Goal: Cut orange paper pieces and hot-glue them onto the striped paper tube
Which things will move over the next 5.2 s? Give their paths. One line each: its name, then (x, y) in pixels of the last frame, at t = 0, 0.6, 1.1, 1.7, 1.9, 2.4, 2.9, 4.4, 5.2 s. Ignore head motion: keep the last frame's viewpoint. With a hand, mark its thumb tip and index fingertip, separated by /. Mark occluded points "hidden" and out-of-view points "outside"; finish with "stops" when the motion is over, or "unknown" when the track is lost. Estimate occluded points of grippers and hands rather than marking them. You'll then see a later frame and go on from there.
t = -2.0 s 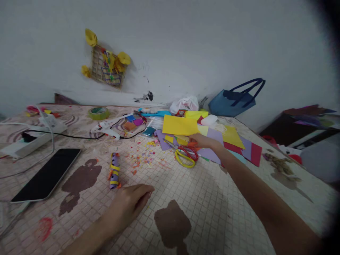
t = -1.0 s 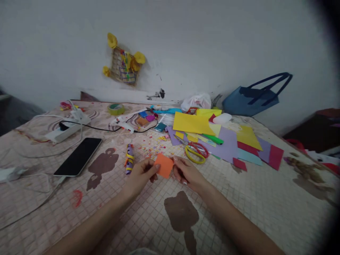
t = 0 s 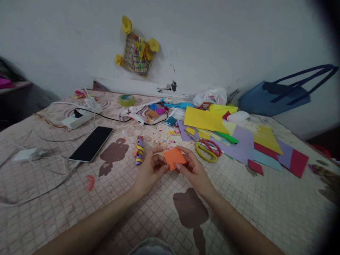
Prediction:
small orange paper: (174, 158) (174, 163) (174, 164) (180, 161) (177, 158) (171, 158) (174, 165) (172, 164) (171, 170)
left hand: (170, 165)/(164, 151) (165, 158)/(165, 166) (172, 166)/(167, 175) (168, 162)/(170, 162) (170, 165)/(167, 169) (163, 167)/(171, 159) (172, 170)/(172, 169) (170, 166)/(166, 169) (170, 166)/(166, 157)
right hand: (177, 165)/(177, 148) (176, 166)/(176, 166) (174, 167)/(174, 165) (184, 159)/(186, 151) (184, 159)/(182, 155) (186, 159)/(175, 156) (180, 166)/(176, 162) (176, 167)/(177, 169) (176, 169)/(175, 160)

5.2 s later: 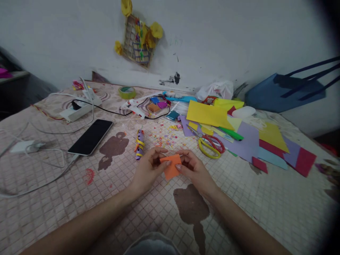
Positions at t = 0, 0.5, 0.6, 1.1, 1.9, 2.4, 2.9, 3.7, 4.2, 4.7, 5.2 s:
small orange paper: (172, 166) (174, 165) (173, 165) (172, 168) (180, 154) (181, 157) (177, 155) (180, 155) (180, 157) stops
red and yellow scissors: (204, 140) (204, 140) (204, 140) (204, 140) (207, 148) (204, 149) (204, 144) stops
left hand: (171, 162)/(167, 152) (171, 164)/(169, 166) (172, 164)/(169, 167) (174, 165)/(169, 169) (180, 151)/(177, 157) (178, 154)/(173, 158) (175, 152)/(170, 154) (176, 153)/(174, 156) (173, 154)/(175, 151) (179, 155)/(176, 158) (181, 159)/(177, 162)
right hand: (177, 165)/(176, 156) (179, 163)/(180, 164) (177, 163)/(178, 165) (206, 147)/(211, 143) (186, 158)/(192, 155) (186, 159)/(189, 153) (195, 154)/(196, 149) (187, 156)/(189, 157) (189, 157)/(188, 158) (191, 156)/(187, 156) (184, 157)/(185, 162)

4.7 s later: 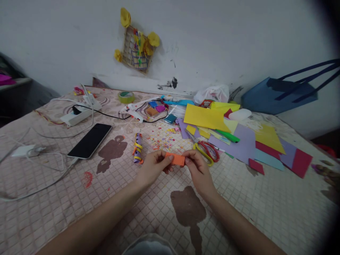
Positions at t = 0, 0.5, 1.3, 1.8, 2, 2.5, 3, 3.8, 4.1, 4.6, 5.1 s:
small orange paper: (175, 159) (175, 161) (176, 161) (175, 160) (175, 160) (175, 163) (174, 170) (172, 163) (172, 164) (171, 167) (172, 172)
left hand: (175, 157)/(173, 161) (177, 161)/(174, 164) (176, 160)/(174, 164) (176, 160)/(173, 164) (175, 159)/(172, 162) (177, 163)/(174, 166) (175, 161)/(171, 168) (174, 159)/(170, 164) (174, 159)/(171, 164) (175, 163)/(172, 166) (175, 164)/(172, 170)
right hand: (187, 158)/(183, 158) (180, 159)/(181, 164) (177, 163)/(179, 167) (178, 161)/(179, 167) (177, 162)/(178, 167) (177, 164)/(178, 169) (177, 168)/(177, 174) (177, 164)/(179, 170) (178, 163)/(178, 170) (174, 167)/(177, 171) (175, 168)/(178, 172)

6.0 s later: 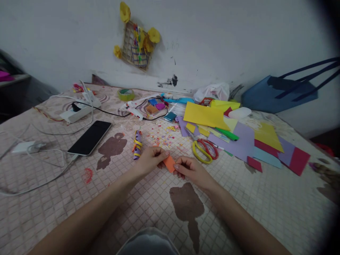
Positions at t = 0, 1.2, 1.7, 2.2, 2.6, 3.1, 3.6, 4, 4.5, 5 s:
small orange paper: (169, 164) (169, 159) (169, 158) (174, 156) (162, 142) (152, 134) (151, 134) (153, 136) (152, 139) (152, 140)
red and yellow scissors: (198, 143) (197, 143) (193, 142) (190, 151) (185, 157) (165, 179) (165, 180) (166, 177) (168, 178) (169, 178)
left hand: (173, 154)/(168, 163) (174, 157)/(169, 162) (173, 156)/(169, 161) (177, 157)/(173, 162) (164, 142)/(161, 149) (152, 136)/(152, 139) (152, 136)/(152, 139) (159, 141)/(157, 143) (158, 143)/(156, 144) (158, 146)/(155, 148)
right hand: (173, 166)/(176, 171) (202, 150)/(205, 146) (193, 151)/(195, 147) (177, 162)/(184, 158) (183, 162)/(177, 166) (184, 170)/(163, 189) (183, 171)/(163, 188) (182, 170)/(161, 184) (180, 170)/(165, 187) (179, 170)/(164, 188)

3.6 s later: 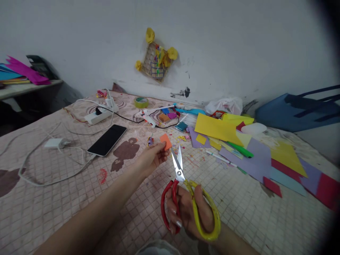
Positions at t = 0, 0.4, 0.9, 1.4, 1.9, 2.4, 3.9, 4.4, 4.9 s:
small orange paper: (166, 142) (168, 144) (167, 147) (167, 149) (167, 149) (170, 153) (171, 157) (172, 160) (172, 161)
left hand: (166, 144)/(166, 147) (173, 150)/(170, 152) (173, 152)/(170, 153) (172, 155)/(169, 157) (170, 154)/(167, 158) (172, 158)/(168, 162) (173, 164)/(170, 166) (173, 166)/(170, 166) (173, 167)/(171, 169)

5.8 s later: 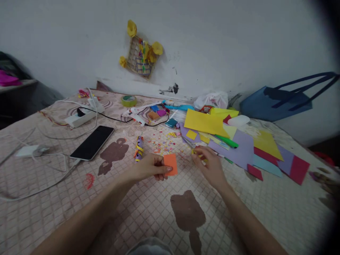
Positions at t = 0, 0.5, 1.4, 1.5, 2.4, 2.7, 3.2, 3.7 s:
small orange paper: (170, 165) (171, 168) (176, 163) (177, 161) (176, 163) (175, 163) (175, 162) (177, 166)
left hand: (175, 170)/(168, 173) (176, 172)/(169, 175) (172, 167)/(176, 165) (176, 168)/(177, 166) (177, 166)/(174, 168) (178, 165)/(173, 168) (178, 164)/(172, 167) (176, 168)/(173, 169)
right hand: (194, 157)/(192, 154) (198, 148)/(200, 143) (181, 168)/(177, 161) (179, 168)/(178, 165) (177, 166)/(179, 169) (182, 162)/(181, 155) (187, 159)/(181, 159) (178, 166)/(179, 165)

